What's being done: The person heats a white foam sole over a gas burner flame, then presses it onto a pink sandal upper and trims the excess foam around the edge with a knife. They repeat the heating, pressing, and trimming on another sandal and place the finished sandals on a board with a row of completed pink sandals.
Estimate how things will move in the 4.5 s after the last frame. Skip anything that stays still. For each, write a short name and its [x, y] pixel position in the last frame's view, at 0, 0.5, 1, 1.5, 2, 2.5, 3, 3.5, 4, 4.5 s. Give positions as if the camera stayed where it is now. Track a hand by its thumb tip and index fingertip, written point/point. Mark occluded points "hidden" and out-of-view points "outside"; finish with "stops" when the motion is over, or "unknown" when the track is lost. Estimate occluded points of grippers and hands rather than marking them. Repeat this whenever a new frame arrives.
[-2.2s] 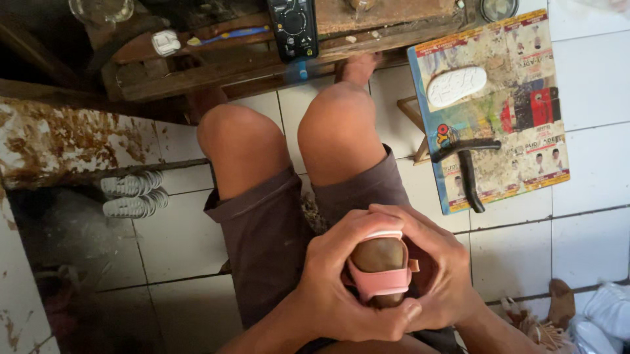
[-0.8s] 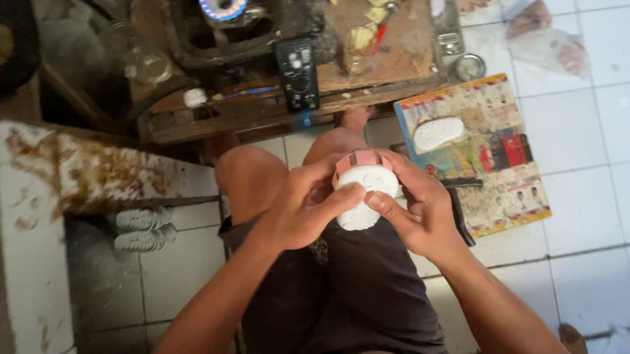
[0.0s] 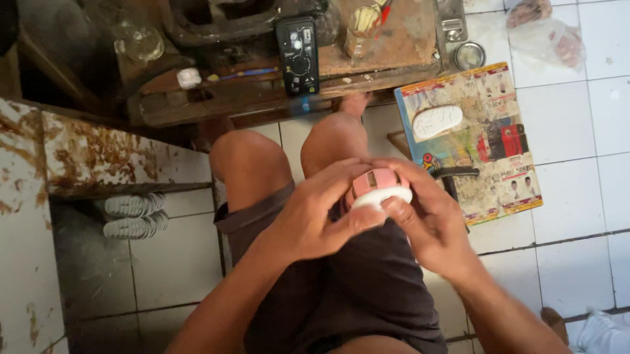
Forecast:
pink sandal with white sole: [378, 191] [357, 177] [342, 166] [334, 159] [365, 214] [390, 240] [390, 247] [395, 235] [514, 166] [512, 169]
left hand: [384, 214]/[375, 168] [363, 191]/[352, 150] [352, 173]/[331, 132] [343, 165]/[321, 118] [387, 219]/[361, 162] [413, 253]/[388, 223] [399, 250]/[371, 219] [417, 239]/[391, 187] [389, 228]/[382, 186] [384, 225]/[386, 193]
right hand: [388, 202]/[385, 164] [368, 203]/[373, 158] [362, 195]/[357, 152] [368, 190]/[357, 154] [362, 239]/[404, 209] [395, 253]/[423, 227] [392, 260]/[416, 235] [418, 253]/[438, 229] [501, 165]/[523, 178] [511, 168]/[516, 183]

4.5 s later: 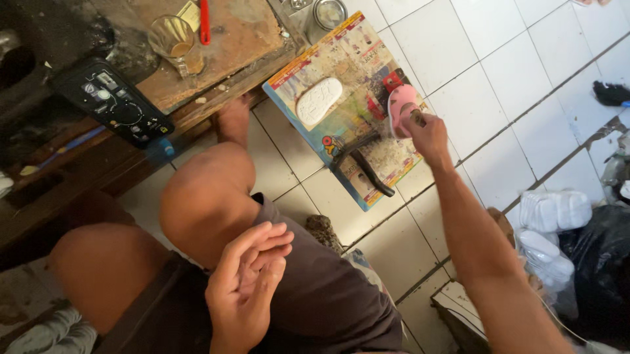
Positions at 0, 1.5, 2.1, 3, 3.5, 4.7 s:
pink sandal with white sole: [405, 110] [208, 237] outside outside outside hidden
pink sandal upper on wooden last: hidden hidden hidden outside hidden [227, 123]
left hand: [278, 260]/[266, 224] [177, 320]/[131, 238] outside unknown
right hand: [399, 114]/[411, 125] [242, 268]/[205, 229] [184, 255]/[162, 244] [80, 246]/[82, 208] [3, 327]/[7, 278] [211, 72]/[207, 111]

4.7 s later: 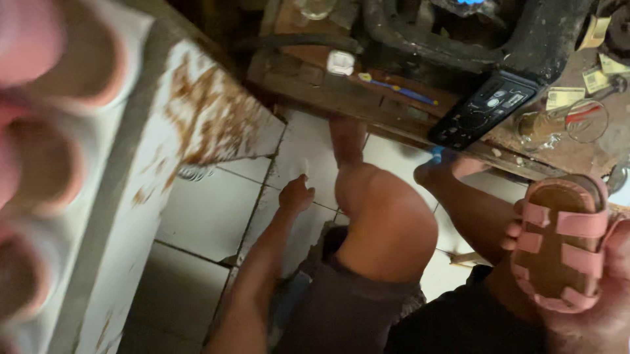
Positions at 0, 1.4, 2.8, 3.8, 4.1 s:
pink sandal upper on wooden last: [559, 243] [552, 221] [526, 214] [547, 38] outside
white foam sole: [306, 183] outside outside outside [440, 154]
left hand: [318, 185]/[307, 170] outside outside outside [456, 120]/[459, 110]
right hand: outside/[539, 207] [627, 213]/[567, 173] [583, 202]/[516, 178] [584, 13]/[565, 15] outside

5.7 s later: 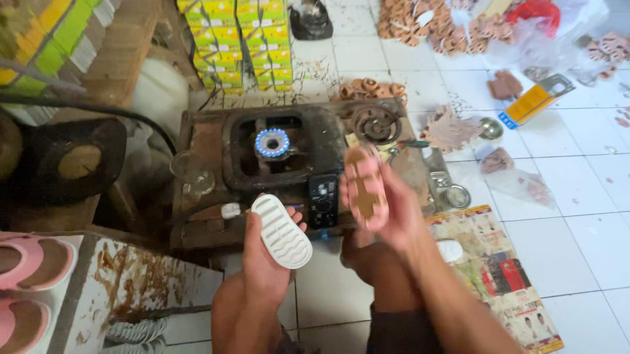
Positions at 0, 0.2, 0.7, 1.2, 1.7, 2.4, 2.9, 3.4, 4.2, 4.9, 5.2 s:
pink sandal upper on wooden last: [365, 187] [386, 237] [385, 305] [364, 343] [355, 347] outside outside outside outside outside outside
white foam sole: [282, 231] [297, 251] [318, 308] [333, 331] [328, 338] outside outside outside outside outside outside
left hand: [251, 216]/[274, 201] [257, 237]/[288, 216] [281, 293]/[305, 257] [318, 333]/[331, 290] [312, 338]/[323, 299] outside outside outside outside/[308, 346] outside outside
right hand: [383, 165]/[355, 162] [408, 214]/[372, 209] [400, 306]/[379, 273] outside/[383, 312] outside/[369, 316] outside outside outside outside outside outside

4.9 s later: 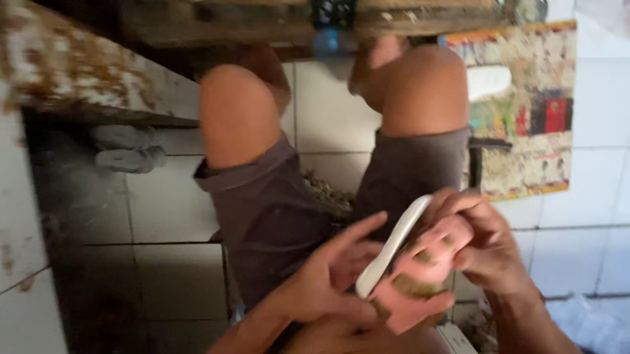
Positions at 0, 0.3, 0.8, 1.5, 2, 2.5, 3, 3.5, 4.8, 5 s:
pink sandal upper on wooden last: [421, 275] [376, 277] [366, 273] [363, 276] [362, 279] [365, 283] [343, 129] [367, 75] [342, 211] [351, 218]
white foam sole: [393, 246] [357, 248] [350, 239] [348, 238] [351, 243] [361, 249] [372, 139] [368, 98] [371, 198] [379, 207]
left hand: [366, 315]/[384, 221] [341, 243]/[367, 227] [334, 242]/[356, 229] [330, 246]/[349, 237] [330, 250]/[351, 243] [363, 285]/[361, 248] [377, 166]/[351, 93] [388, 102]/[376, 35] [320, 195]/[342, 149] [342, 217]/[353, 161]
right hand: [446, 259]/[437, 216] [384, 280]/[386, 237] [372, 264]/[380, 227] [366, 273]/[375, 234] [366, 279]/[380, 239] [365, 289]/[370, 221] [349, 203]/[382, 143] [400, 113]/[409, 71] [382, 222]/[381, 165] [390, 210]/[387, 167]

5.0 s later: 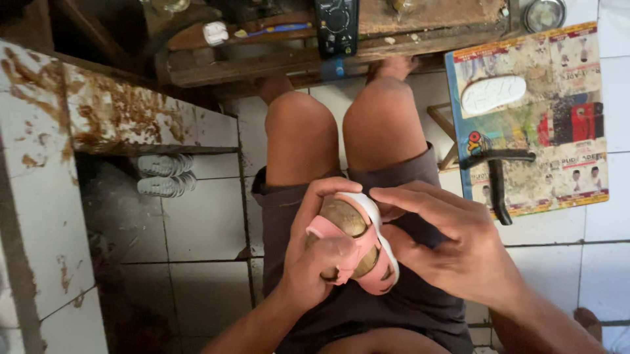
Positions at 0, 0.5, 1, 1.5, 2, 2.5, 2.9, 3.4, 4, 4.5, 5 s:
pink sandal upper on wooden last: [352, 243] [350, 234] [398, 272] [364, 213] [357, 206] [355, 205] [356, 202] [356, 206] [377, 266] [382, 244] [364, 236]
white foam sole: [379, 232] [379, 221] [403, 227] [387, 203] [382, 195] [380, 197] [382, 195] [384, 199] [401, 246] [393, 229] [393, 228]
black T-shaped cobbler's hammer: [495, 167] [495, 167] [501, 158] [490, 184] [467, 193] [472, 230] [478, 260] [471, 256] [486, 224] [469, 187] [472, 188]
left hand: [343, 243]/[353, 188] [355, 240]/[349, 185] [437, 277]/[376, 237] [352, 201]/[367, 163] [352, 194]/[371, 169] [340, 190]/[364, 164] [335, 189]/[359, 159] [322, 177]/[337, 156] [393, 281]/[394, 239] [394, 267]/[385, 227] [369, 226]/[374, 210]
right hand: [392, 233]/[384, 193] [400, 234]/[388, 195] [467, 166]/[489, 127] [477, 173]/[438, 176] [421, 207]/[401, 193] [431, 240]/[406, 224] [432, 258]/[412, 238] [448, 266]/[417, 244] [464, 230]/[420, 226] [439, 221]/[409, 213] [428, 209]/[400, 196]

